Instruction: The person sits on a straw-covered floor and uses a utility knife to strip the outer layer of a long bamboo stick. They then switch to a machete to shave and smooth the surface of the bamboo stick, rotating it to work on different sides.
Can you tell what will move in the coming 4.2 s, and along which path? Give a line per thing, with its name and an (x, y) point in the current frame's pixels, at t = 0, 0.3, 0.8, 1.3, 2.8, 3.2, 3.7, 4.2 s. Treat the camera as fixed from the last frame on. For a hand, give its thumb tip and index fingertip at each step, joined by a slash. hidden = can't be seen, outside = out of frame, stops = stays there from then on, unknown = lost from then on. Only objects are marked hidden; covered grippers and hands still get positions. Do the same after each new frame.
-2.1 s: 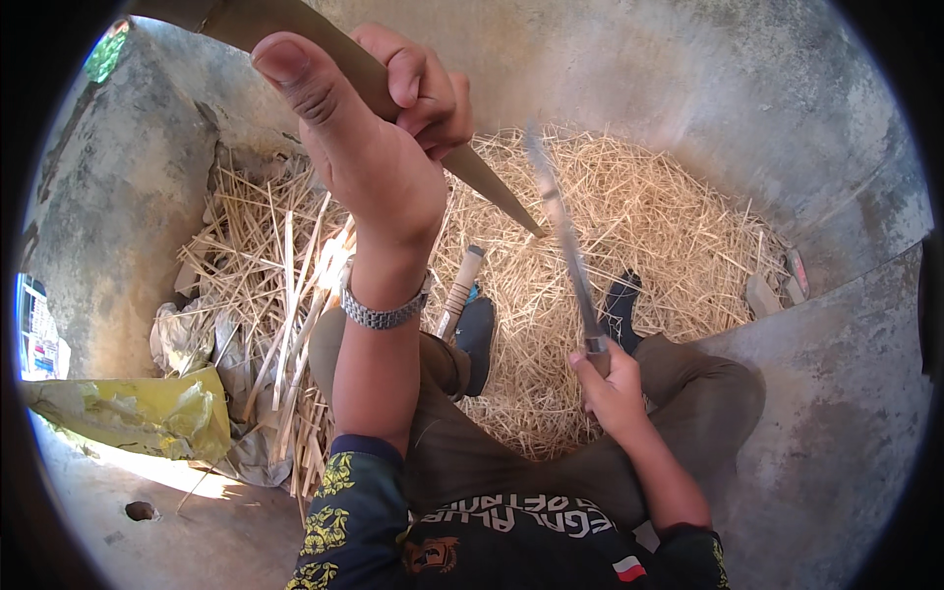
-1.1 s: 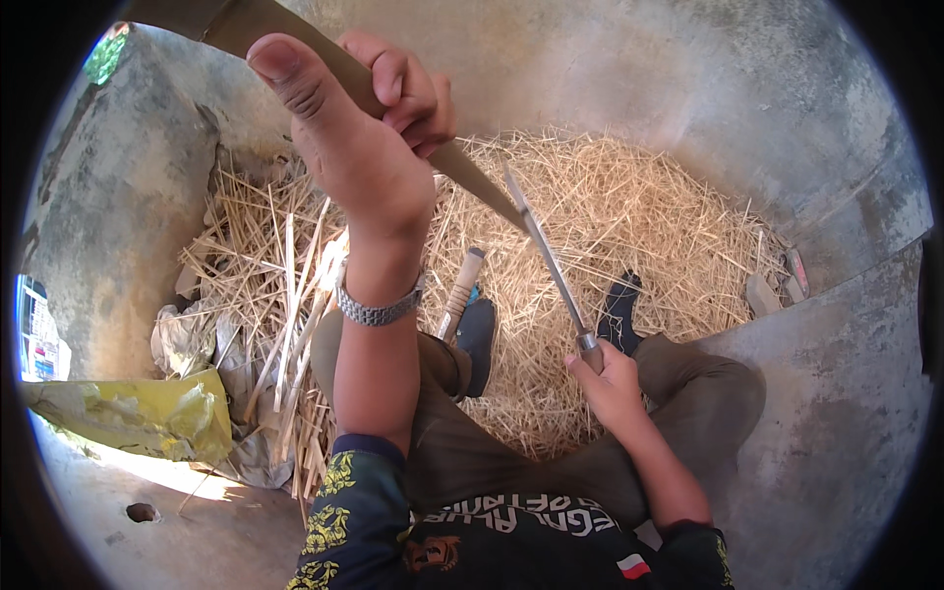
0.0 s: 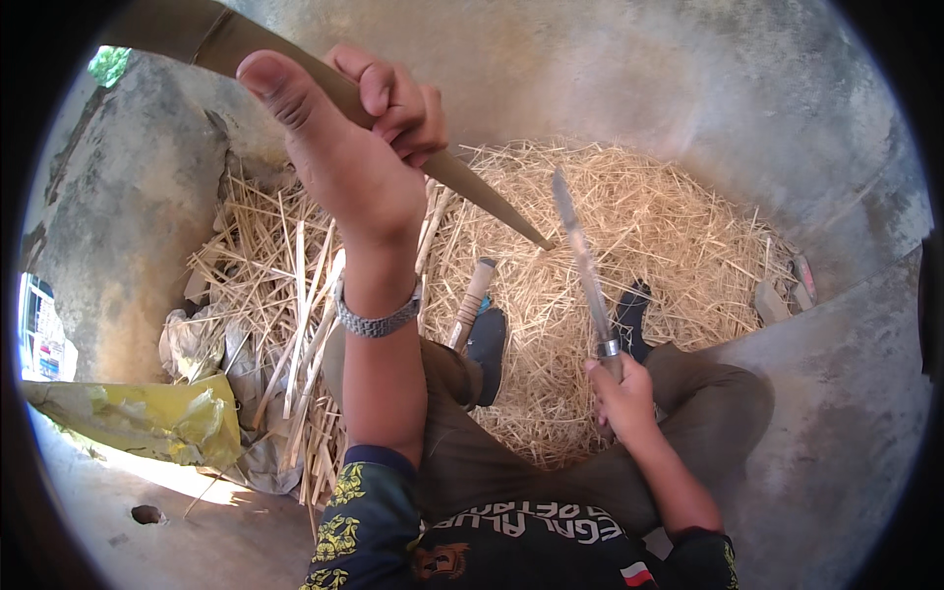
long bamboo strip: (351, 100) (369, 97) (352, 99) (354, 95) (334, 102) (325, 126) (303, 130) (304, 126)
steel machete with dark handle: (588, 280) (565, 282) (566, 289) (557, 285) (544, 277) (514, 271) (499, 277) (487, 274)
left hand: (223, 87)/(372, 104) (237, 82)/(384, 99) (248, 76)/(374, 97) (241, 69)/(372, 95) (236, 88)/(355, 116) (220, 122)/(329, 149) (205, 137)/(316, 160) (207, 130)/(313, 157)
right hand: (590, 365)/(594, 373) (583, 370)/(590, 378) (582, 372)/(589, 383) (572, 373)/(577, 384) (545, 341)/(545, 355) (534, 364)/(541, 371) (525, 374)/(531, 378) (516, 376)/(530, 380)

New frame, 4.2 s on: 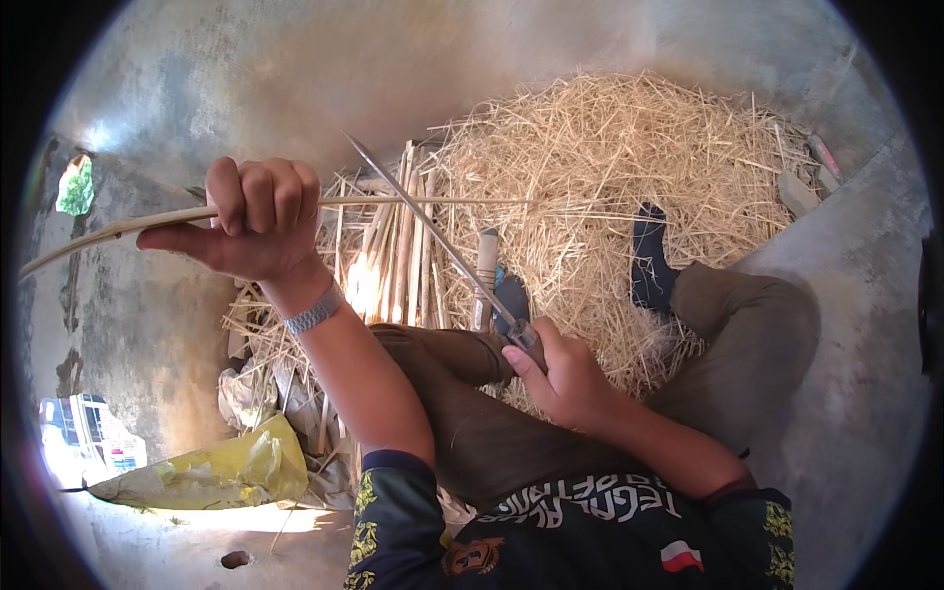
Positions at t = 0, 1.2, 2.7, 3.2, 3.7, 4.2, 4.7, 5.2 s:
long bamboo strip: (207, 212) (223, 179) (233, 170) (233, 168) (239, 166) (240, 168) (251, 164) (230, 168)
steel machete with dark handle: (454, 255) (522, 240) (523, 236) (521, 232) (510, 224) (504, 218) (498, 218) (491, 212)
left hand: (141, 254)/(223, 233) (143, 231)/(235, 188) (142, 236)/(241, 190) (143, 238)/(241, 187) (142, 237)/(247, 183) (144, 235)/(248, 188) (153, 219)/(257, 183) (156, 203)/(281, 161)
right hand: (513, 350)/(534, 349) (522, 320)/(548, 325) (550, 318)/(551, 319) (549, 311)/(559, 322) (541, 322)/(553, 334) (534, 323)/(547, 332) (538, 325)/(548, 327) (545, 324)/(558, 325)

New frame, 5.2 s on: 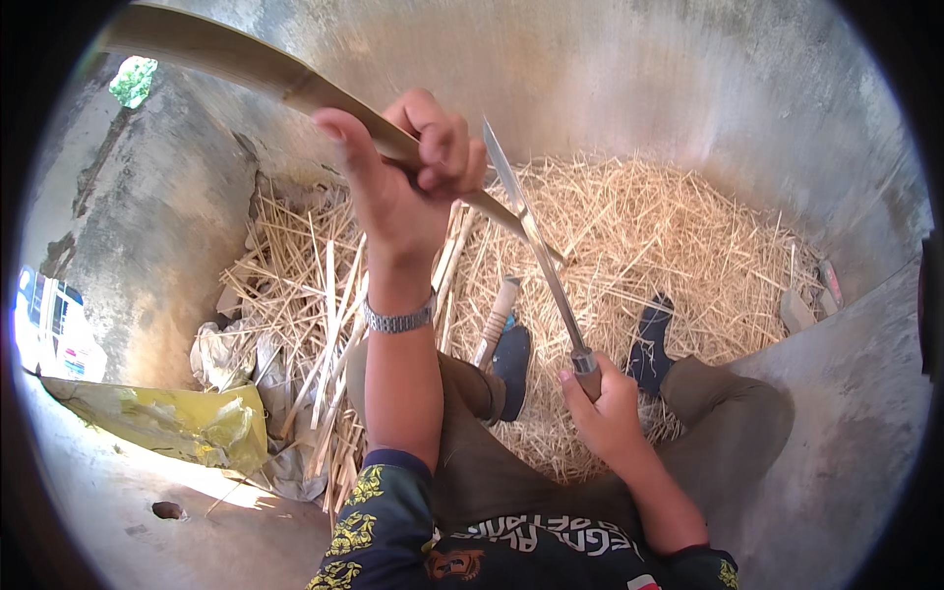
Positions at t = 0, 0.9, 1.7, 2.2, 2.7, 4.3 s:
long bamboo strip: (389, 139) (308, 119) (305, 123) (301, 122) (284, 124) (443, 166)
steel machete with dark handle: (547, 265) (580, 238) (562, 268) (566, 263) (569, 265) (542, 259)
left hand: (300, 129)/(432, 157) (300, 125)/(388, 163) (296, 117)/(386, 165) (293, 117)/(379, 163) (278, 121)/(363, 162) (336, 138)/(455, 194)
right hand: (566, 376)/(575, 379) (586, 381)/(592, 381) (583, 385)/(592, 384) (591, 381)/(598, 383) (605, 389)/(619, 393) (563, 370)/(578, 369)

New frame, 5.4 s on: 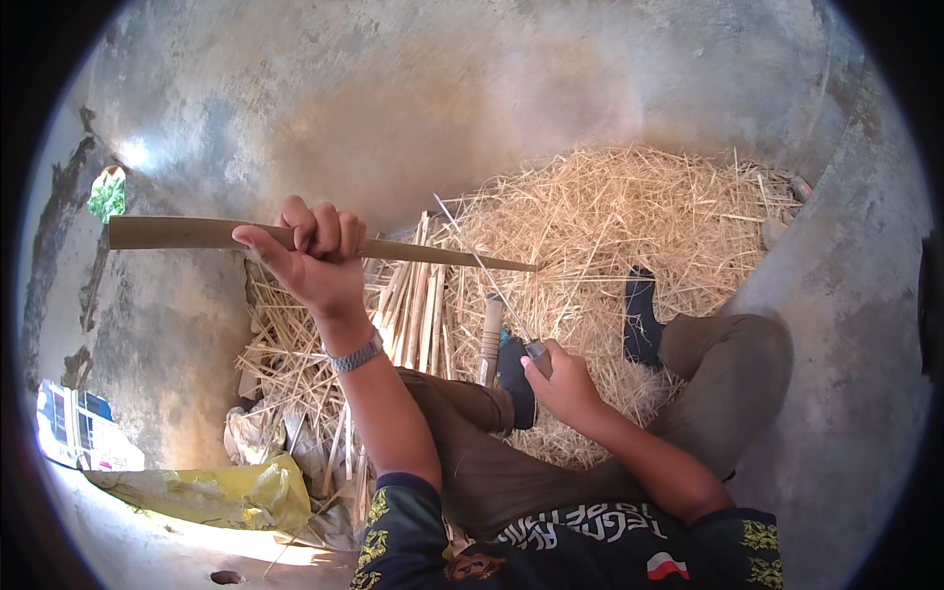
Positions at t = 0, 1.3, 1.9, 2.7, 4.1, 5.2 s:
steel machete with dark handle: (497, 289) (483, 286) (479, 302) (502, 262) (486, 272) (493, 297)
left hand: (231, 240)/(299, 247) (216, 262)/(307, 251) (213, 256)/(292, 242) (225, 262)/(267, 207) (228, 257)/(276, 209) (224, 262)/(318, 247)
right hand: (530, 361)/(542, 358) (530, 392)/(542, 387) (530, 388)/(542, 386) (541, 379)/(553, 385) (537, 390)/(552, 394) (548, 379)/(569, 386)

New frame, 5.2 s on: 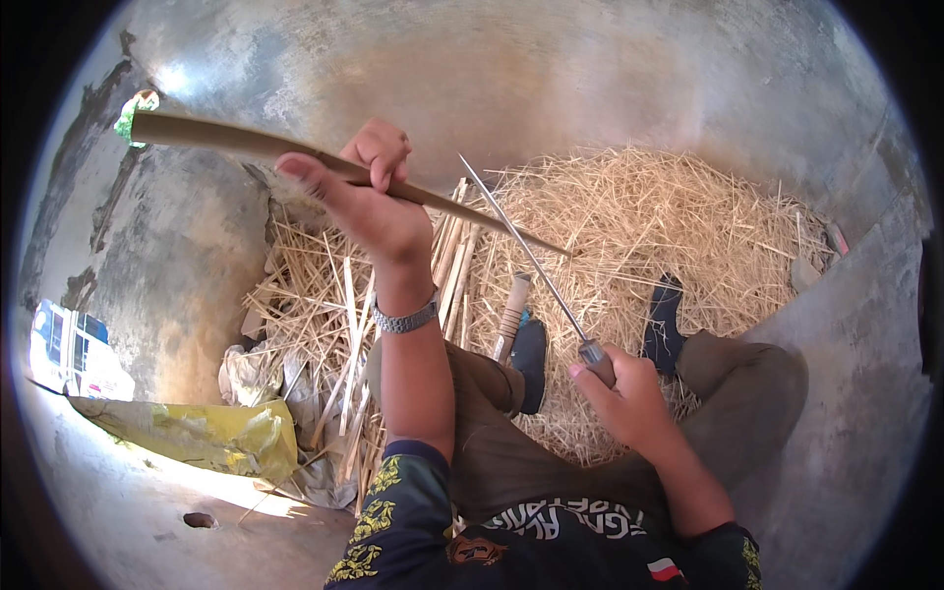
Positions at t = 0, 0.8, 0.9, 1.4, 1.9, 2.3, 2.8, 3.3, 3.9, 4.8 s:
steel machete with dark handle: (540, 274) (561, 242) (551, 253) (537, 269) (540, 273) (538, 274) (535, 269) (542, 269) (555, 258) (536, 284)
left hand: (268, 183)/(375, 187) (271, 182)/(381, 183) (270, 181)/(379, 181) (269, 182)/(373, 179) (276, 173)/(372, 169) (281, 168)/(368, 171) (285, 160)/(366, 169) (287, 157)/(365, 170) (288, 154)/(368, 173) (289, 156)/(369, 183)
right hand: (582, 368)/(599, 380) (587, 370)/(595, 379) (584, 373)/(594, 383) (578, 373)/(587, 383) (575, 372)/(585, 385) (574, 375)/(585, 390) (573, 374)/(584, 385) (581, 370)/(592, 380) (581, 376)/(591, 390) (570, 389)/(582, 397)

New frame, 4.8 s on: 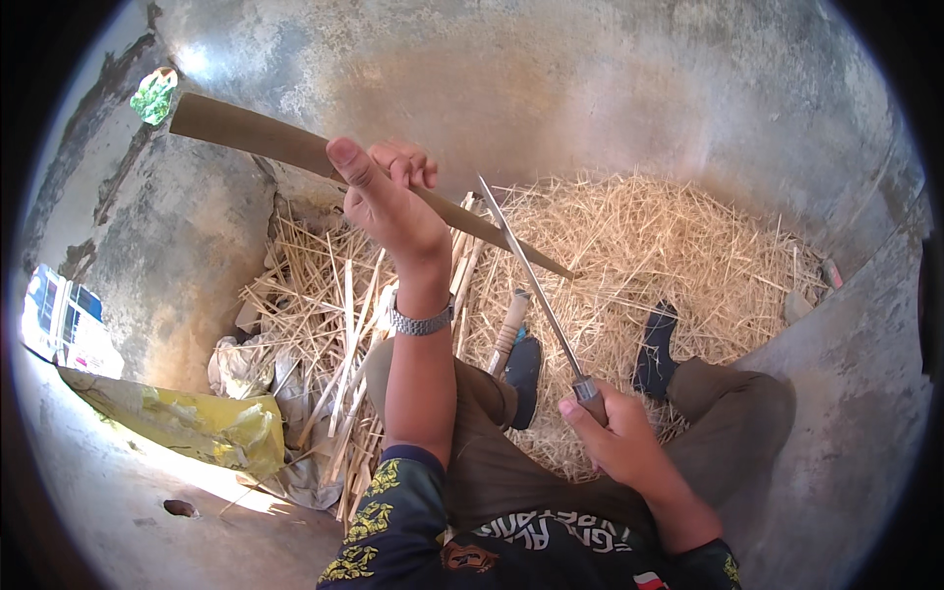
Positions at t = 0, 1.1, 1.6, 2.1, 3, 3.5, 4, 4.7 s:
long bamboo strip: (395, 183) (399, 184) (406, 187) (416, 183) (415, 187) (410, 189) (401, 187) (416, 189)
steel machete with dark handle: (543, 301) (562, 263) (567, 266) (552, 289) (544, 292) (543, 295) (543, 288) (540, 287)
left hand: (324, 152)/(395, 189) (332, 145)/(396, 183) (331, 150)/(395, 172) (342, 150)/(402, 172) (340, 153)/(403, 175) (330, 151)/(389, 169) (332, 148)/(389, 171) (347, 146)/(401, 166)
right hand: (569, 403)/(579, 412) (585, 398)/(589, 407) (586, 393)/(588, 404) (576, 398)/(583, 407) (577, 397)/(586, 409) (574, 392)/(583, 401) (571, 384)/(585, 398) (569, 378)/(579, 386)

